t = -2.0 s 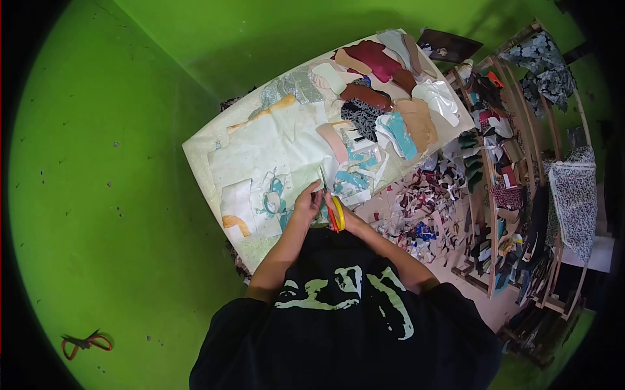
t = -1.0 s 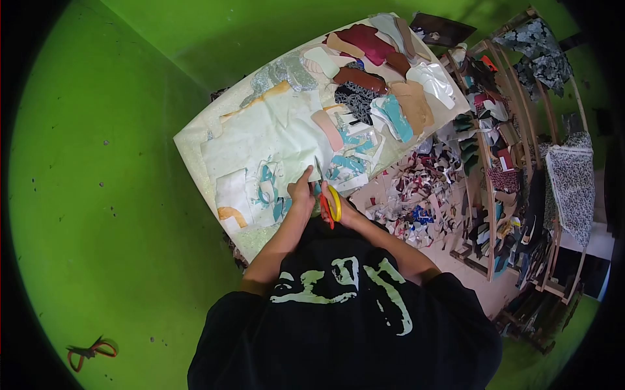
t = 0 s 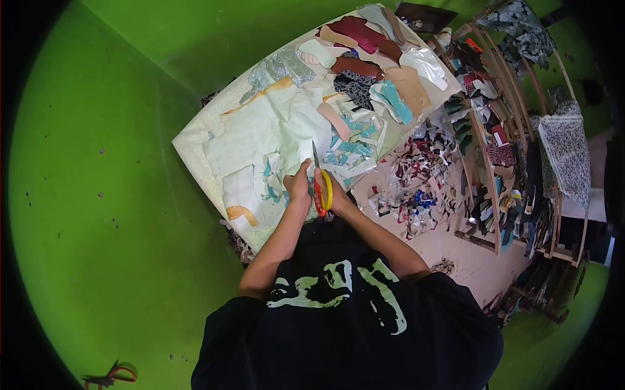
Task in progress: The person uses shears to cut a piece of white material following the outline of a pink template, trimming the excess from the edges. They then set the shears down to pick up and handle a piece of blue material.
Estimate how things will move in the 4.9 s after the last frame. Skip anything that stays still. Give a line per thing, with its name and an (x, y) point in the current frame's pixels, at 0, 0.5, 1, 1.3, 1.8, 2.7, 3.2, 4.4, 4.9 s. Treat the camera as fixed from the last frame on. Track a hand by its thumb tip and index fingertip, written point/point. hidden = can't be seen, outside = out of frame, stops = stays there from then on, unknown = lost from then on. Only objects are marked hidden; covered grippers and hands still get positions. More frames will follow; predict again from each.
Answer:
shears with red and yellow handles: (320, 181) (316, 175) (314, 173) (315, 169) (353, 173) (327, 157) (320, 152) (314, 150) (309, 149)
large white sheet with orange edge: (275, 129) (276, 123) (277, 123) (277, 122) (272, 128) (261, 136) (256, 142) stops
left hand: (305, 160)/(301, 167) (304, 161)/(311, 167) (302, 163)/(309, 164) (303, 165)/(306, 167) (295, 182)/(284, 168) (270, 189)/(270, 187) (273, 199)/(273, 197) (284, 155)/(285, 161) (284, 156)/(286, 161)
right hand: (317, 168)/(314, 181) (312, 162)/(308, 174) (314, 154)/(305, 168) (314, 150)/(307, 169) (350, 158)/(346, 180) (321, 154)/(325, 167) (314, 148)/(317, 161) (303, 145)/(315, 157) (297, 144)/(309, 158)

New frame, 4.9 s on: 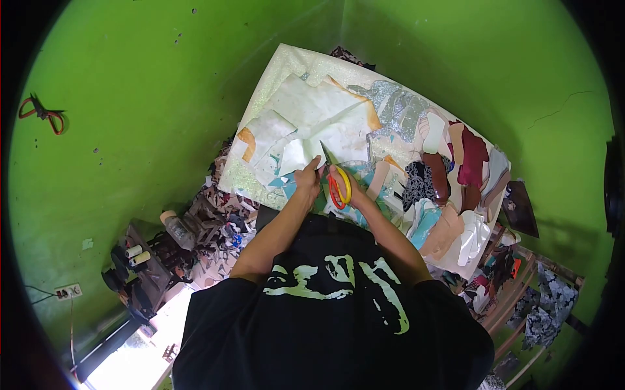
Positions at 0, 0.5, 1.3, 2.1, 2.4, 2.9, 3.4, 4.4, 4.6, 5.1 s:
shears with red and yellow handles: (335, 176) (338, 173) (331, 168) (323, 149) (323, 149) (320, 152) (324, 158) (345, 174) stops
large white sheet with orange edge: (320, 119) (321, 118) (319, 114) (313, 110) (312, 110) (313, 110) (327, 110) stops
small white piece of material: hidden hidden hidden hidden hidden hidden (284, 151) (317, 174) (313, 170) (321, 151)
left hand: (319, 155)/(315, 159) (312, 156)/(314, 155) (307, 162)/(308, 157) (299, 167)/(297, 161) (298, 167)/(296, 159) (297, 167)/(295, 157) (296, 166)/(293, 154) (309, 146)/(323, 148) (305, 145)/(320, 155) (306, 137)/(319, 144)
right hand: (333, 164)/(327, 180) (333, 164)/(336, 177) (329, 164)/(335, 174) (323, 152)/(335, 161) (323, 153)/(334, 162) (320, 151)/(331, 164) (324, 164)/(333, 165) (318, 196)/(318, 193) (323, 192)/(329, 187) (373, 193)/(382, 193)

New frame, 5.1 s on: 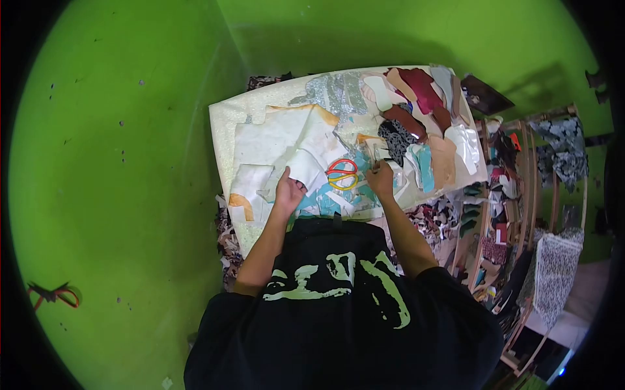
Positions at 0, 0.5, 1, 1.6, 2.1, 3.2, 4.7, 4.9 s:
shears with red and yellow handles: (338, 175) (338, 175) (338, 175) (338, 175) (338, 175) (327, 184) (265, 223) (266, 225)
small white piece of material: (306, 170) (307, 174) (314, 176) (316, 174) (314, 173) (261, 189) (244, 208) (245, 210)
pink template: (372, 156) (317, 169) (316, 179) (316, 178) (315, 177) (256, 181) (232, 226) (233, 226)
left hand: (287, 166)/(300, 165) (283, 163)/(305, 156) (303, 169)/(309, 164) (310, 172)/(312, 165) (301, 168)/(306, 162) (262, 197)/(260, 185) (227, 198)/(238, 190) (223, 198)/(240, 190)
right hand: (369, 171)/(375, 167) (333, 171)/(335, 168) (331, 178)/(329, 175) (328, 189)/(327, 175) (331, 182)/(333, 174) (336, 192)/(339, 178) (261, 239)/(269, 220) (261, 241)/(269, 222)

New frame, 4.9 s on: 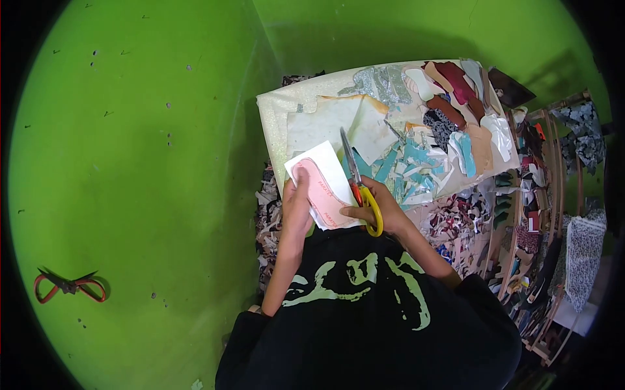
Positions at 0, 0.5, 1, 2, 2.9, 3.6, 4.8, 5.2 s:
shears with red and yellow handles: (359, 188) (363, 191) (369, 182) (452, 211) (447, 186) (438, 182) (427, 170) (425, 165)
small white piece of material: (324, 182) (323, 182) (324, 178) (406, 142) (406, 119) (391, 119) (396, 129) (393, 136)
pink template: (320, 193) (319, 194) (325, 189) (403, 156) (407, 142) (393, 136) (389, 129) (393, 136)
left hand: (302, 170)/(316, 164) (282, 172)/(305, 161) (309, 178)/(319, 173) (409, 153)/(398, 137) (406, 131)/(396, 116) (395, 128)/(382, 116) (406, 135)/(384, 117) (400, 148)/(390, 131)
right hand: (343, 213)/(349, 194) (343, 213)/(347, 191) (350, 206)/(355, 184) (457, 232)/(447, 204) (471, 189)/(444, 194) (448, 184)/(439, 186) (419, 188)/(435, 165) (416, 186)/(433, 161)

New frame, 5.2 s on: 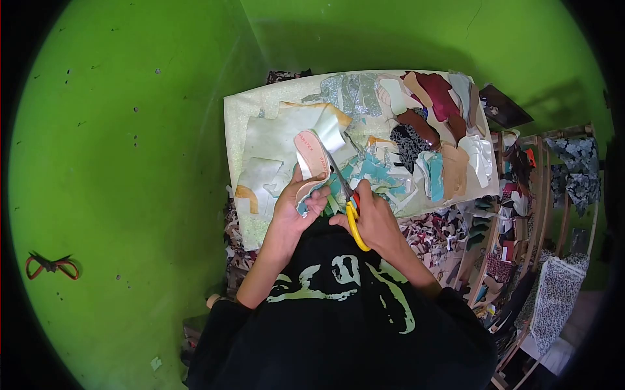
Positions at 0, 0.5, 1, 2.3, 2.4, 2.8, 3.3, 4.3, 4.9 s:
shears with red and yellow handles: (350, 198) (356, 192) (355, 189) (364, 196) (365, 196) (365, 194) (380, 176) (381, 210) (378, 217)
small white piece of material: (314, 164) (320, 175) (322, 176) (330, 185) (330, 185) (330, 185) (341, 203) (320, 214) (317, 217)
pink template: (313, 164) (326, 173) (328, 174) (332, 183) (331, 182) (332, 183) (344, 202) (317, 225) (313, 228)
left hand: (316, 179)/(316, 157) (317, 190)/(326, 172) (333, 191)/(334, 169) (341, 195)/(330, 161) (340, 195)/(330, 160) (338, 195)/(330, 160) (350, 211)/(344, 170) (338, 189)/(342, 183) (338, 190)/(344, 190)
right hand: (330, 221)/(359, 194) (336, 213)/(366, 187) (338, 210)/(361, 185) (365, 215)/(364, 194) (365, 206)/(367, 203) (356, 210)/(370, 197) (353, 187)/(371, 174) (361, 258)/(387, 195) (364, 266)/(379, 212)

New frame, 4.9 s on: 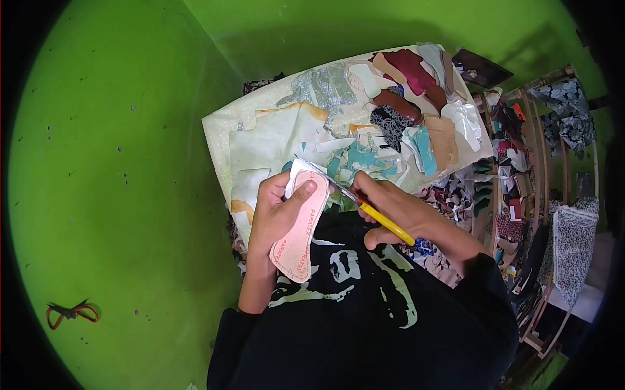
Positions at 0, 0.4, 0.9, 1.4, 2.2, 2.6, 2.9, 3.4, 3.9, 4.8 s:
shears with red and yellow handles: (361, 202) (370, 195) (368, 210) (374, 216) (369, 214) (375, 212) (356, 171) (345, 175) (336, 110) (328, 208)
small white piece of material: (301, 214) (298, 222) (300, 232) (301, 241) (298, 241) (297, 243) (308, 222) (289, 201) (313, 175) (258, 162)
pink template: (299, 226) (296, 232) (295, 242) (298, 248) (296, 249) (295, 250) (311, 227) (288, 192) (305, 174) (246, 181)
left hand: (315, 184)/(322, 182) (315, 193)/(321, 189) (319, 208)/(321, 200) (321, 213)/(322, 210) (321, 213)/(324, 207) (322, 217)/(323, 212) (323, 191)/(321, 186) (255, 179)/(247, 170) (320, 210)/(314, 177) (282, 177)/(266, 163)
right hand: (356, 254)/(362, 197) (367, 251)/(374, 183) (381, 269)/(375, 195) (382, 272)/(381, 206) (378, 269)/(376, 196) (378, 263)/(379, 198) (330, 222)/(334, 163) (328, 207)/(327, 176) (302, 140)/(319, 105) (325, 254)/(325, 211)

